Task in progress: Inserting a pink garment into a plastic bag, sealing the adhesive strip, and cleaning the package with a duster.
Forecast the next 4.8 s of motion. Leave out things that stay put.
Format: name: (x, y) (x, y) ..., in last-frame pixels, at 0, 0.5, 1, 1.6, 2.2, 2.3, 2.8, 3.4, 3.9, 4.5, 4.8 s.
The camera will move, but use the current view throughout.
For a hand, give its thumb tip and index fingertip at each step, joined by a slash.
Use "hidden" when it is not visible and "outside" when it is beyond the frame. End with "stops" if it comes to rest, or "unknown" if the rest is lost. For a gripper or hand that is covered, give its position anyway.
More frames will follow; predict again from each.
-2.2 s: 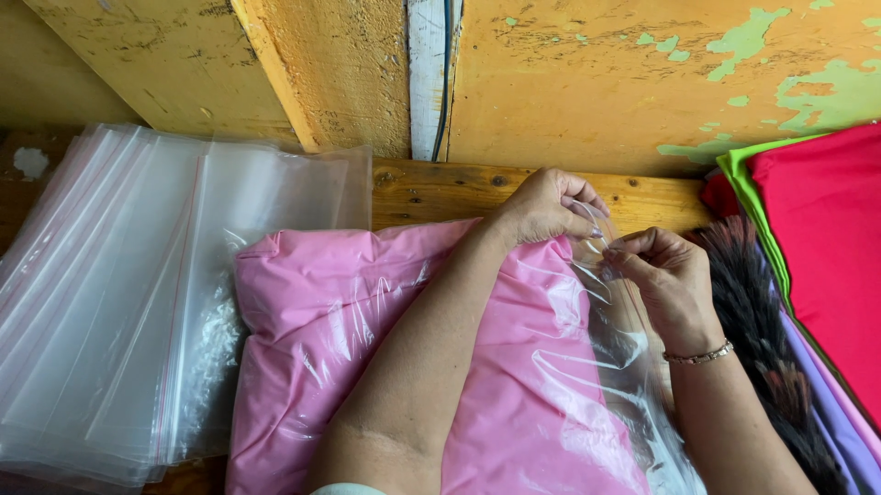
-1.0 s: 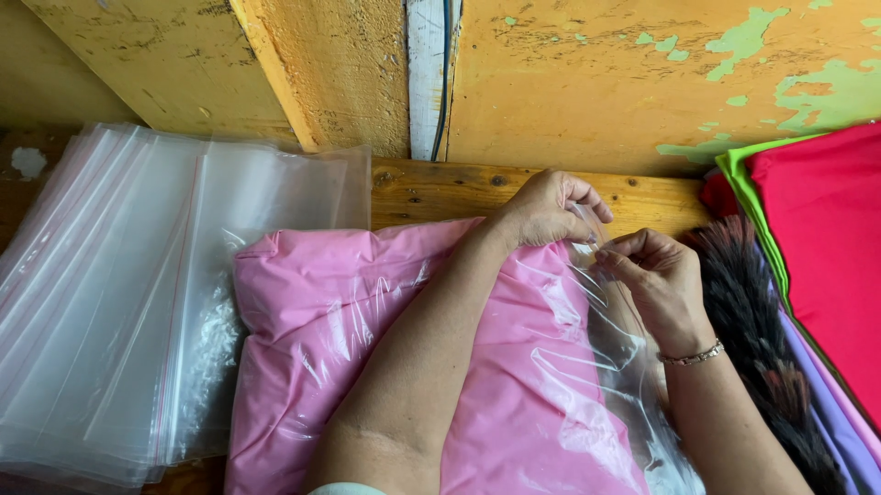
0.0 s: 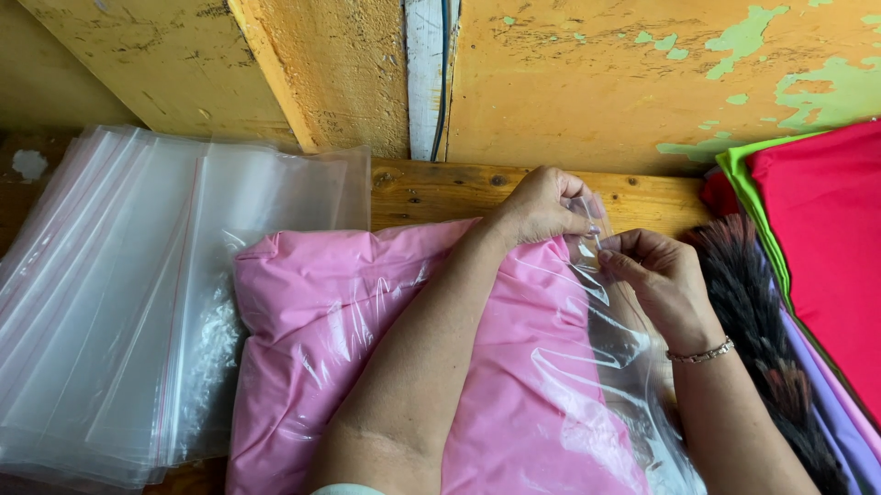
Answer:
left hand: (593, 232)/(601, 217) (597, 231)/(604, 217) (601, 228)/(607, 216) (593, 235)/(594, 227) (595, 234)/(588, 231) (597, 238)/(589, 230) (588, 241)/(592, 231) (596, 239)/(605, 220) (596, 237)/(603, 220) (596, 234)/(601, 218) (597, 228)/(607, 211)

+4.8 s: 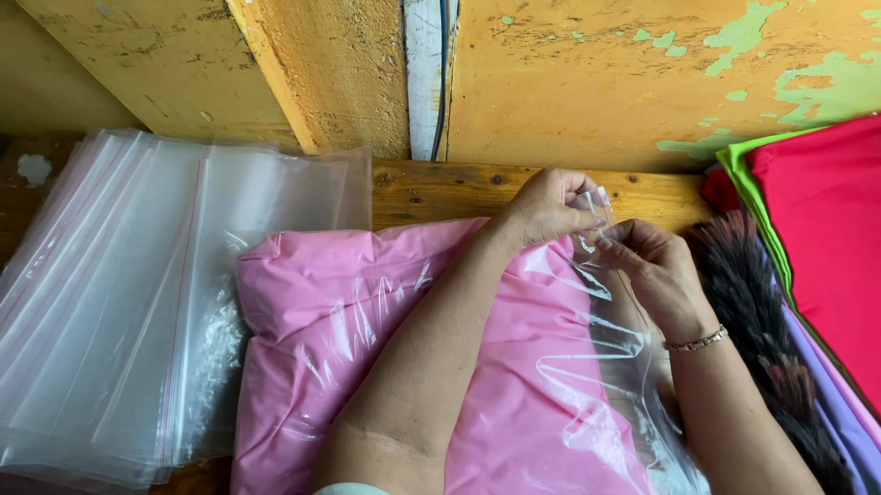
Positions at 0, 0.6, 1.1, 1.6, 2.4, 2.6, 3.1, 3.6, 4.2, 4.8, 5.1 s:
left hand: (596, 227)/(606, 210) (597, 231)/(603, 223) (602, 224)/(607, 213) (595, 225)/(606, 195) (597, 233)/(603, 184) (601, 242)/(600, 184) (594, 229)/(585, 174) (596, 229)/(586, 175) (594, 226)/(581, 173) (583, 213)/(571, 163) (578, 210)/(565, 160)
right hand: (592, 242)/(592, 247) (593, 241)/(592, 242) (594, 245)/(598, 240) (594, 251)/(599, 243) (606, 255)/(608, 257) (604, 254)/(609, 261) (609, 262)/(609, 273) (610, 264)/(609, 276) (612, 277)/(615, 289) (616, 284)/(623, 300) (616, 300)/(624, 319)

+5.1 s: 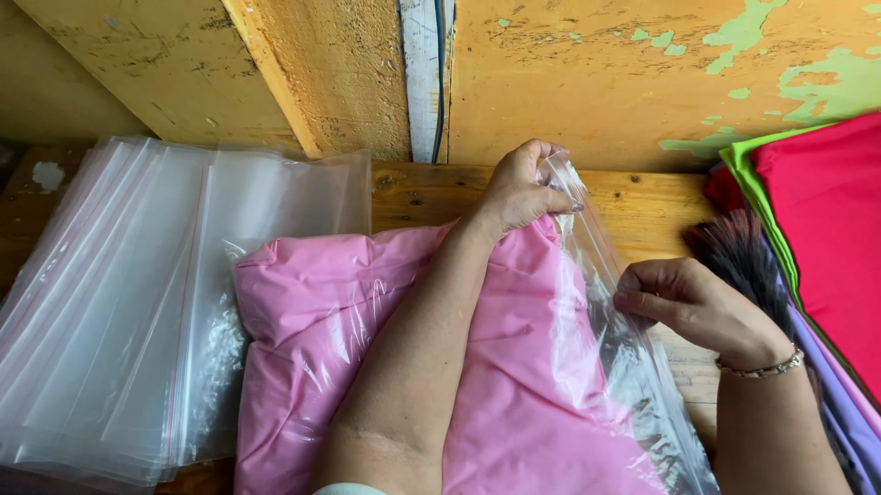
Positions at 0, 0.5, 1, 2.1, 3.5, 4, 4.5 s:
left hand: (579, 210)/(566, 160) (576, 211)/(565, 162) (574, 210)/(563, 163) (591, 221)/(586, 174) (589, 203)/(592, 186) stops
right hand: (618, 300)/(626, 319) (618, 316)/(638, 338) (617, 323)/(621, 344) (628, 288)/(609, 283) unknown

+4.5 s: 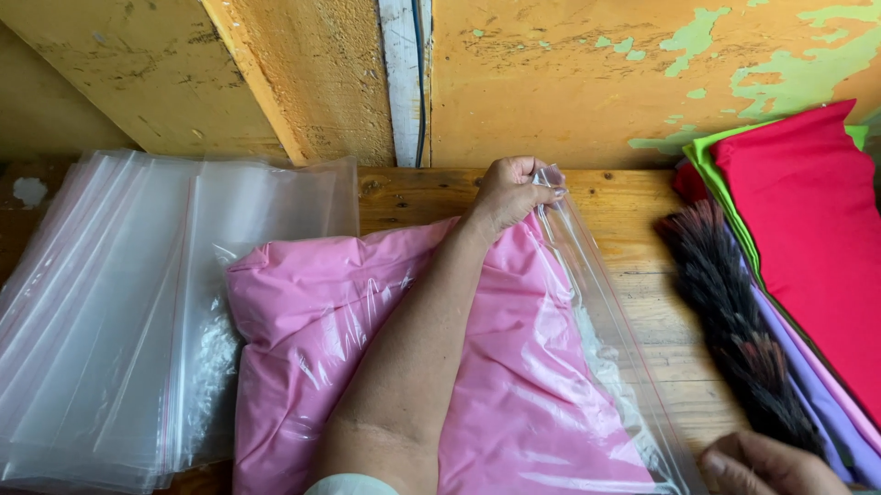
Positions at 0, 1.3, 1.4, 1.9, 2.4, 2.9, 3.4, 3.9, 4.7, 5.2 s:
pink garment in clear plastic bag: (435, 368) (435, 368) (434, 369) (430, 366) (426, 362) (429, 363) (431, 366) (424, 366) (418, 362) (469, 393)
left hand: (562, 196)/(562, 181) (563, 198)/(563, 188) (563, 189)/(563, 186) (554, 185)/(557, 178) (560, 185)/(556, 176) (550, 185)/(549, 182) (539, 175)/(535, 182) (545, 181)/(543, 189) (567, 247)/(552, 180) (621, 325)/(637, 260)
right hand: (787, 429)/(769, 422) (624, 379)/(631, 396) (628, 379)/(636, 393) (584, 254)/(580, 239) (556, 202)/(554, 205) (558, 212)/(558, 223) (598, 322)/(620, 346) (658, 476)/(688, 494) (646, 449)/(664, 459) (749, 433)/(762, 424)

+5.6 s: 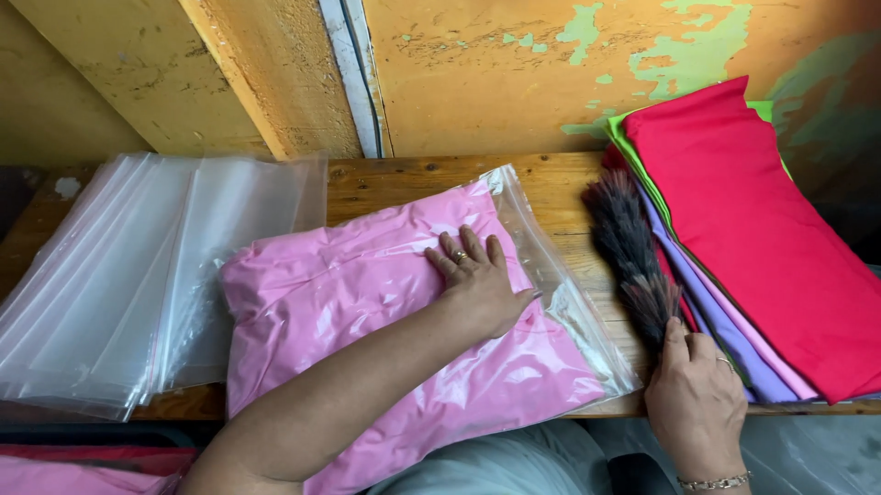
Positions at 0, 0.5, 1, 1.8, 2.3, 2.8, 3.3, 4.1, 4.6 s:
pink garment in clear plastic bag: (410, 330) (449, 301) (438, 303) (458, 290) (491, 279) (486, 277) (459, 276) (474, 272) (473, 269)
dark feather duster: (643, 282) (526, 259) (524, 216) (528, 220) (471, 275) (476, 253) (623, 256) (447, 329) (461, 258)
left hand: (536, 289)/(489, 235) (486, 204)/(492, 197) (456, 232)/(427, 177) (460, 283)/(412, 230) (445, 293)/(444, 251) (440, 270)/(424, 225) (385, 265)/(387, 219) (393, 282)/(369, 215) (404, 283)/(382, 213)
right hand: (667, 360)/(682, 320) (610, 372)/(606, 319) (569, 337)/(570, 300) (551, 306)/(564, 311) (518, 353)/(495, 289) (533, 367)/(515, 290) (615, 338)/(622, 297) (530, 391)/(494, 329) (531, 355)/(516, 297)

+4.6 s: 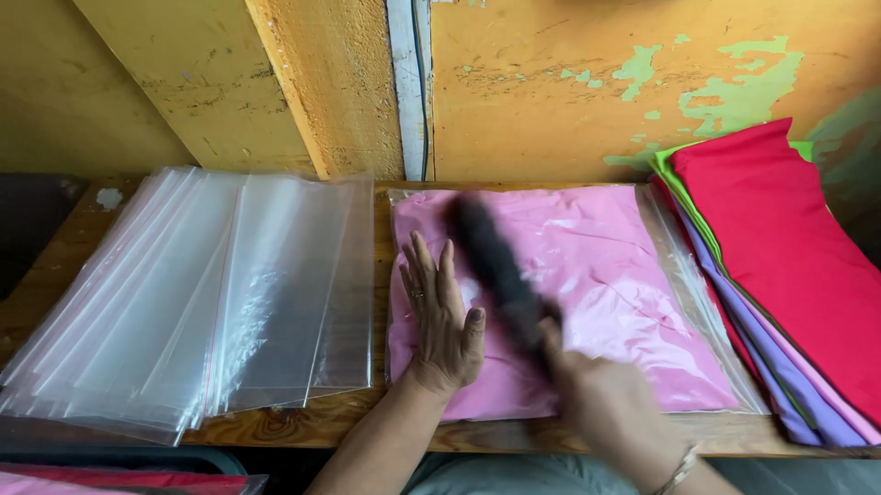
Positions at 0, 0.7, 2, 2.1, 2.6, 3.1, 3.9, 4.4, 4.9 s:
pink garment in clear plastic bag: (548, 300) (540, 299) (538, 300) (529, 303) (525, 311) (520, 307) (543, 272) (525, 296) (523, 295)
dark feather duster: (505, 282) (497, 340) (560, 307) (647, 287) (701, 276) (708, 286) (708, 286) (682, 309) (661, 284)
left hand: (482, 313)/(449, 240) (485, 310)/(455, 244) (502, 316)/(474, 263) (494, 316)/(467, 263) (462, 271)/(418, 245) (451, 261)/(372, 229) (393, 313)/(394, 276) (535, 312)/(508, 253) (531, 307)/(498, 241)
right hand: (582, 383)/(566, 324) (559, 411)/(556, 362) (630, 407)/(618, 353) (675, 387)/(667, 342) (719, 349)/(726, 307) (605, 271)/(631, 272) (740, 311)/(718, 302) (699, 366)/(731, 363) unknown

